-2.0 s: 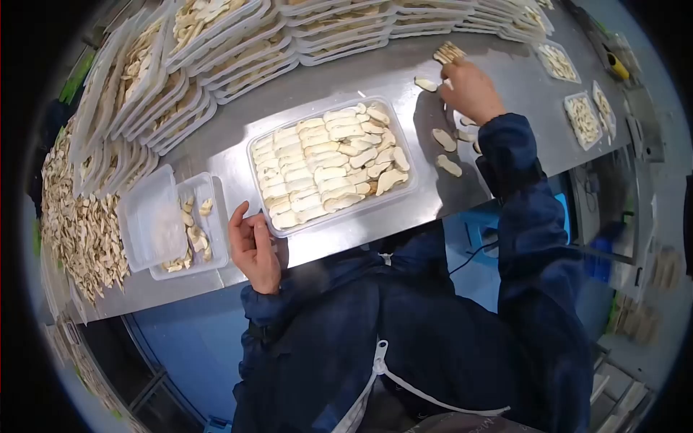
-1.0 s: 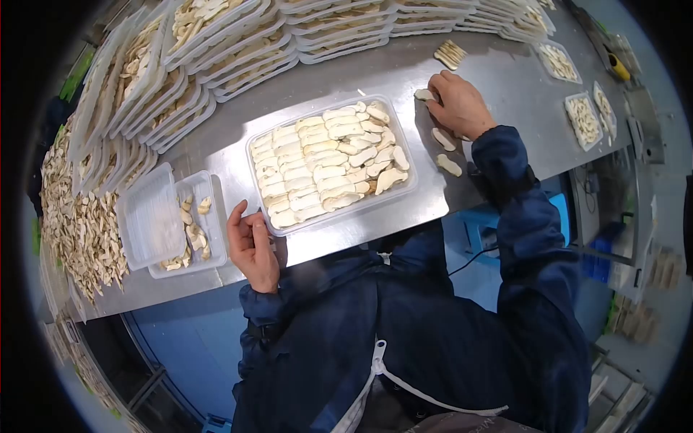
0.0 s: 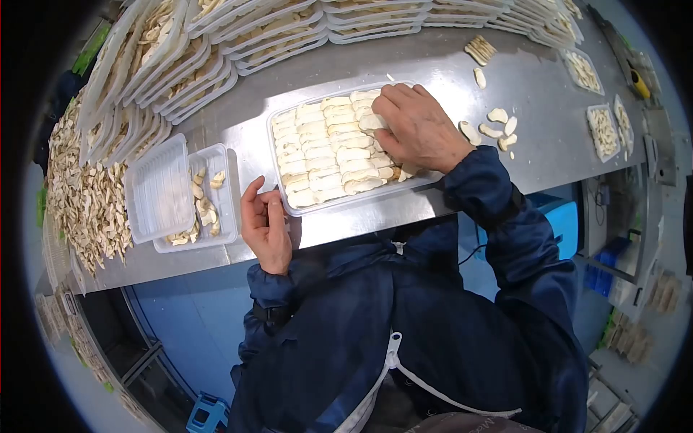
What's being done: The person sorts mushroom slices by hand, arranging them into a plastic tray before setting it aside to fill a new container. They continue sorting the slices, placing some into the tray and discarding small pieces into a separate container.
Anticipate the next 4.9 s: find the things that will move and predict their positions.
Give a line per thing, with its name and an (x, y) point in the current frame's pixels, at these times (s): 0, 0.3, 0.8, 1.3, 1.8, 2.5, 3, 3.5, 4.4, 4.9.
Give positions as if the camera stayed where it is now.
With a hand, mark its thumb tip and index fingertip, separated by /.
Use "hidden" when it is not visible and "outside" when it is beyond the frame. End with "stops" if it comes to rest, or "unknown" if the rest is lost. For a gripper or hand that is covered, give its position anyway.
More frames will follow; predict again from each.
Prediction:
curved mushroom slice: (477, 160) (477, 160) (477, 160) (477, 160) (477, 160) (476, 159) (473, 165) (466, 164) (465, 161) (421, 131)
right hand: (384, 130)/(388, 115) (389, 127)/(390, 107) (478, 77)/(491, 79) (484, 88)/(485, 85) (496, 126)/(497, 125) (483, 168)/(485, 158) (481, 178)/(487, 166) (477, 169)/(480, 160) (474, 170)/(478, 160) (437, 142)/(441, 128)

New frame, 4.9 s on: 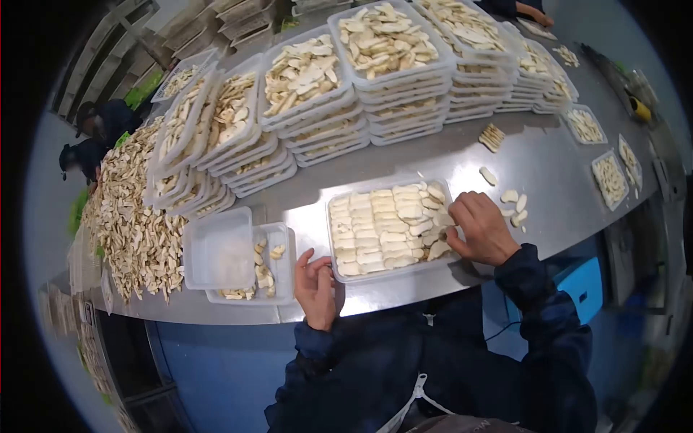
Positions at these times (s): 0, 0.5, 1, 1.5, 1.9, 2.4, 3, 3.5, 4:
curved mushroom slice: (444, 220) (422, 210) (410, 218) stops
oblong mushroom slice: (521, 202) (521, 202) (521, 202) (521, 202) (521, 202) (521, 202) (524, 203) (528, 208) (460, 222)
right hand: (456, 228)/(459, 217) (435, 220)/(438, 210) (424, 224)/(427, 216) (422, 225)/(424, 214) (433, 222)/(434, 210) (542, 199)/(541, 200) (534, 207)/(536, 202) (533, 215)/(537, 209) (469, 232)/(477, 218)

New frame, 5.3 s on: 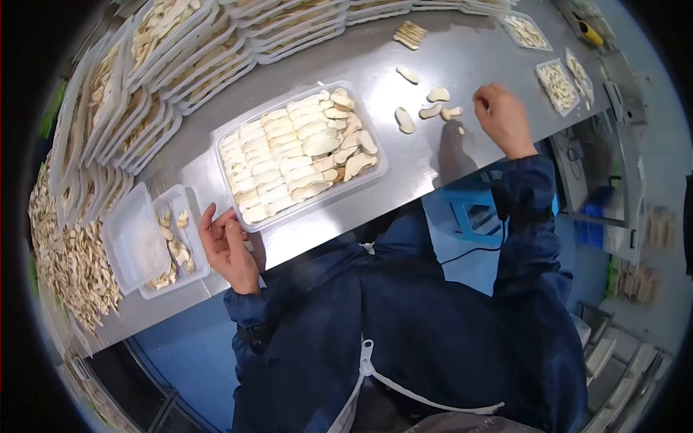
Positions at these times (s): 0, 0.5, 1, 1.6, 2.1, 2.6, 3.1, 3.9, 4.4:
curved mushroom slice: (452, 113) (452, 112) (457, 126) (372, 150) (326, 154) stops
slender mushroom slice: (430, 111) (430, 111) (430, 111) (430, 111) (430, 111) (430, 111) (429, 112) (437, 132) (365, 150)
right hand: (477, 105)/(476, 97) (467, 117)/(467, 113) (468, 134)/(472, 124) (392, 152)/(390, 139) (343, 157)/(344, 149) (346, 156)/(340, 142) (441, 118)/(434, 108) (445, 136)/(448, 128) (380, 156)/(378, 144)

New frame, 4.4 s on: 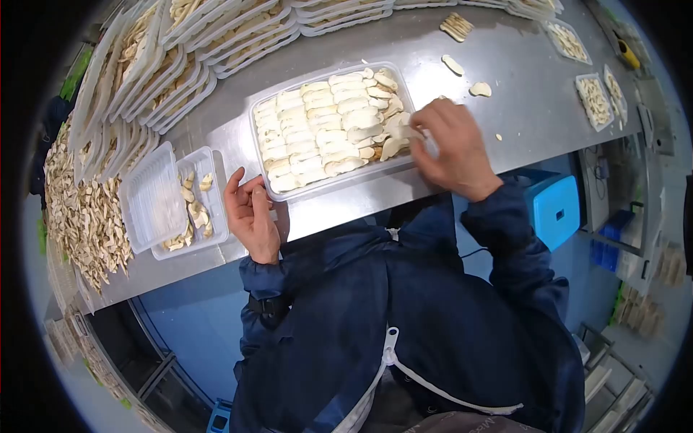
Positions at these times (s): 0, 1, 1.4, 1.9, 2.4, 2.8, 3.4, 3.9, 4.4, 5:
slender mushroom slice: (405, 132) (368, 137) (366, 139) (366, 139) (366, 139) (366, 139) (366, 139) hidden hidden hidden
stubby mushroom slice: (481, 89) (481, 89) (481, 89) (473, 92) (468, 108) (467, 110) (383, 150) (370, 150) stops
right hand: (420, 140)/(421, 127) (394, 140)/(390, 124) (504, 102)/(495, 91) (490, 103)/(492, 100) (481, 115)/(486, 110) (476, 118)/(477, 107) (395, 160)/(392, 138) (383, 157)/(382, 142) (468, 81)/(474, 65) (465, 76)/(469, 74)

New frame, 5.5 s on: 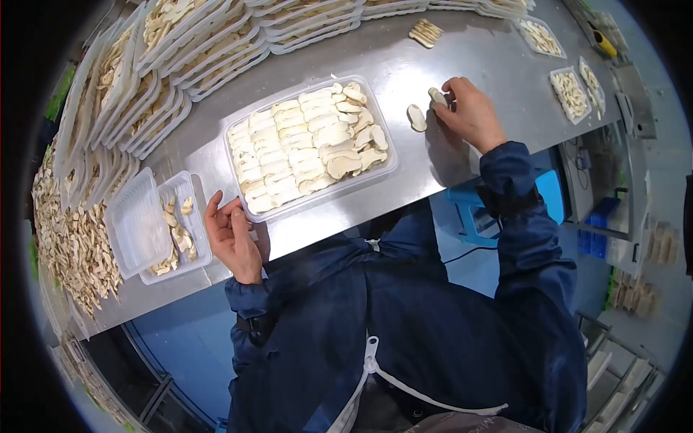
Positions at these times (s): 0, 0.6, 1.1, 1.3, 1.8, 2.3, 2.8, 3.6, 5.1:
narrow mushroom slice: (437, 97) (436, 105) (441, 109) (440, 110) (441, 109) (376, 160) (343, 173) stops
broad mushroom slice: (417, 118) (417, 118) (417, 118) (417, 118) (417, 118) (417, 118) (417, 118) (418, 119) (428, 128)
right hand: (441, 100)/(447, 93) (439, 108)/(450, 104) (439, 112)/(451, 107) (443, 113)/(454, 108) (447, 117)/(454, 109) (392, 169)/(395, 154) (359, 180)/(357, 166) (436, 126)/(418, 108) (443, 120)/(440, 114)

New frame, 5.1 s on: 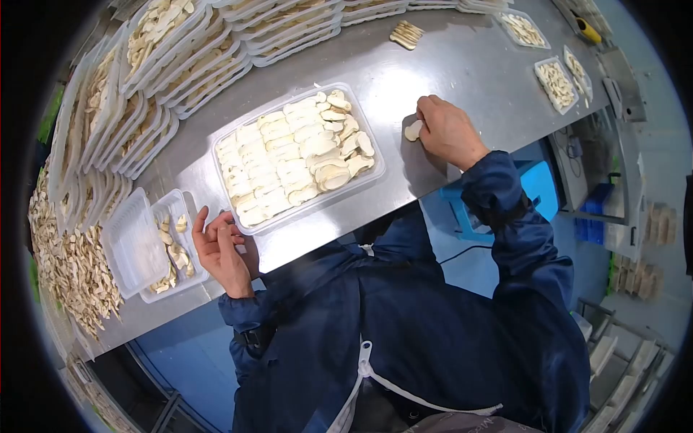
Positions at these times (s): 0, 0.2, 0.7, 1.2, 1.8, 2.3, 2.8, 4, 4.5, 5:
broad mushroom slice: (414, 130) (420, 137) (424, 138) (428, 134) (427, 125) (429, 130) stops
small stack of mushroom slices: (406, 35) (406, 35) (406, 35) (406, 35) (406, 35) (402, 35) (410, 98) stops
beige mushroom slice: hidden hidden hidden hidden hidden hidden hidden (436, 129) (441, 125) (454, 140)
right hand: (428, 121)/(425, 116) (428, 122)/(426, 116) (432, 122)/(428, 114) (482, 96)/(475, 88) (436, 124)/(435, 104) (397, 43)/(397, 22) (455, 87)/(448, 72) (483, 127)/(484, 122) (446, 132)/(452, 131) (461, 147)/(467, 140)

